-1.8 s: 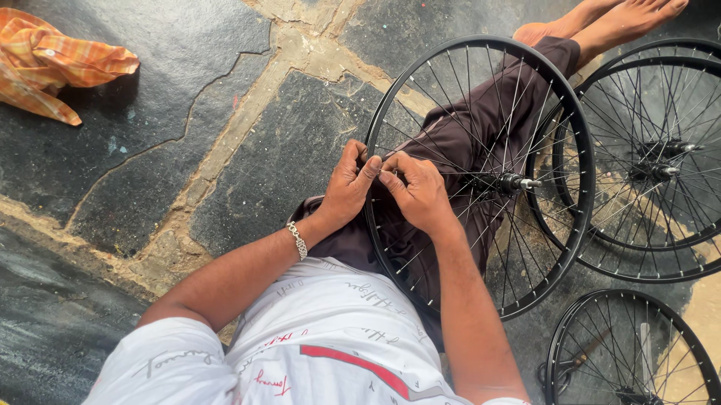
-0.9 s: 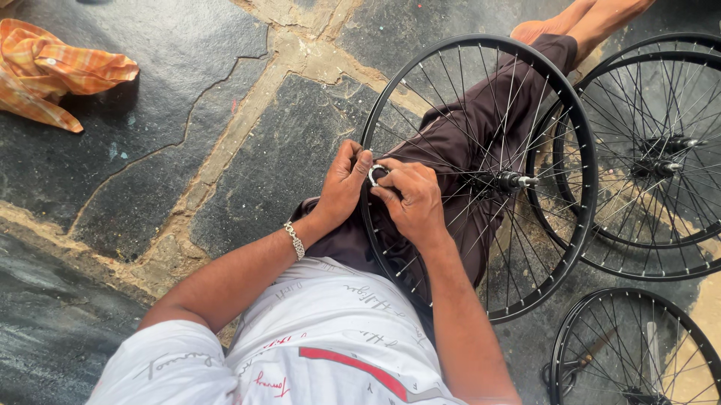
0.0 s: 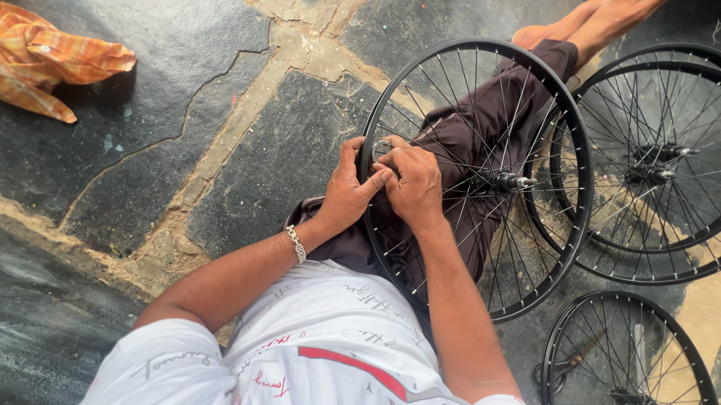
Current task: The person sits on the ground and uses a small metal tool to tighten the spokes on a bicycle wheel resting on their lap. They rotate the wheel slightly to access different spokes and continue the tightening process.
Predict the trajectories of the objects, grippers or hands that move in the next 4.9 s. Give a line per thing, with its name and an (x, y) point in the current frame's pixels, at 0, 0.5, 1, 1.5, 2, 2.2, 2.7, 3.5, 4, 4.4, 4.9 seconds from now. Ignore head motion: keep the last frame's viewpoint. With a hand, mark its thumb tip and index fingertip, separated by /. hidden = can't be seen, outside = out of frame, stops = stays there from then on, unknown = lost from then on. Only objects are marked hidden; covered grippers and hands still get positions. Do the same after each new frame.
small round metal spoke wrench: (381, 150) (381, 151) (395, 147) (411, 145) (381, 166) (378, 172) (377, 173) (379, 174) (379, 178) (378, 175) (383, 169)
left hand: (388, 172)/(364, 143) (388, 172)/(366, 143) (384, 179)/(365, 150) (378, 197)/(361, 181) (375, 190)/(359, 175) (375, 189)/(359, 173) (374, 189)/(360, 176) (376, 189)/(361, 175) (376, 193)/(363, 172) (376, 189)/(363, 177) (376, 185)/(364, 161)
right hand: (380, 167)/(385, 163) (379, 165)/(385, 163) (399, 152)/(402, 153) (420, 152)/(417, 149) (387, 158)/(387, 159) (385, 162)/(381, 159) (384, 163)/(379, 161) (375, 186)/(379, 167) (384, 173)/(386, 182) (382, 185)/(384, 185) (383, 182)/(388, 175)

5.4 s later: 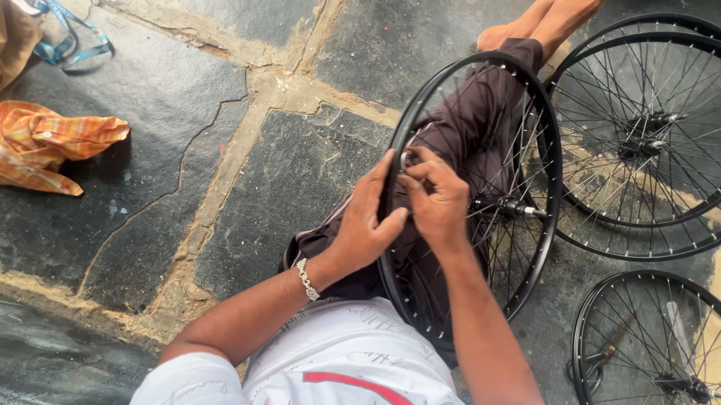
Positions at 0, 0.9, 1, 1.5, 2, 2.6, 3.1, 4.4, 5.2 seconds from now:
black spoked bicycle wheel: (471, 200) (489, 193) (489, 193) (489, 194) (487, 194) (487, 194) (484, 194) stops
small round metal spoke wrench: (408, 161) (395, 157) (396, 159) (396, 174) (387, 185) (386, 187) (386, 185) (385, 187) (386, 194)
left hand: (401, 215)/(387, 151) (385, 216)/(377, 178) (385, 218)/(375, 178) (381, 217)/(376, 177) (382, 216)/(373, 180) (382, 217)/(373, 181) (382, 217)/(371, 181) (381, 216)/(373, 180) (381, 225)/(370, 208)
right hand: (400, 175)/(406, 171) (391, 170)/(399, 162) (393, 171)/(400, 161) (400, 170)/(400, 164) (392, 174)/(386, 173) (391, 170)/(388, 173) (390, 172)/(386, 173) (388, 192)/(396, 185) (392, 196)/(393, 188)

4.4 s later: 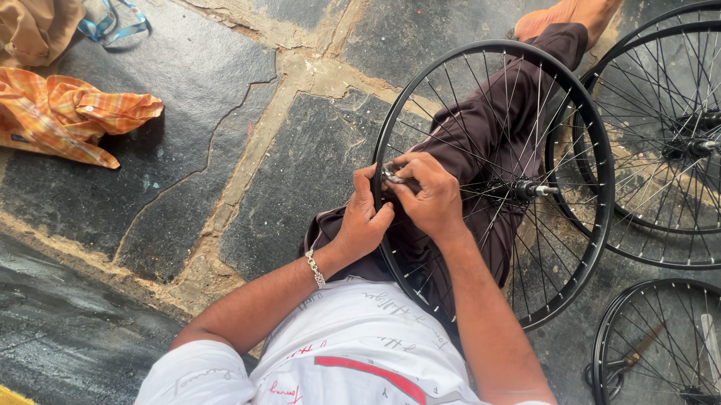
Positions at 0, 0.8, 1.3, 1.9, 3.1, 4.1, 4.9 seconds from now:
small round metal spoke wrench: (392, 175) (393, 182) (388, 187) stops
left hand: (388, 205)/(381, 168) (387, 214)/(376, 197) (386, 208)/(376, 192) (385, 207)/(371, 192) (387, 206)/(375, 190) (386, 206)/(371, 187) (390, 206)/(373, 182)
right hand: (395, 181)/(403, 174) (399, 185)/(400, 176) (394, 180)/(391, 172) (394, 179)/(389, 168) (390, 204)/(389, 174) (390, 179)/(388, 171) (390, 181)/(387, 173)

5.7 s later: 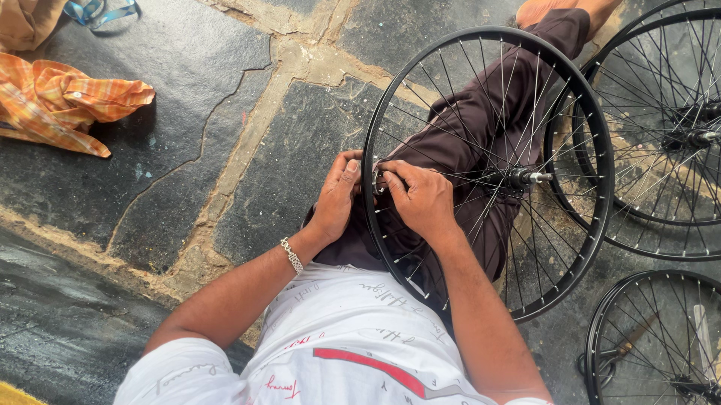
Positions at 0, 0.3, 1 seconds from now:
left hand: (352, 161)/(367, 155) (366, 173)/(366, 157) (382, 190)/(382, 176)

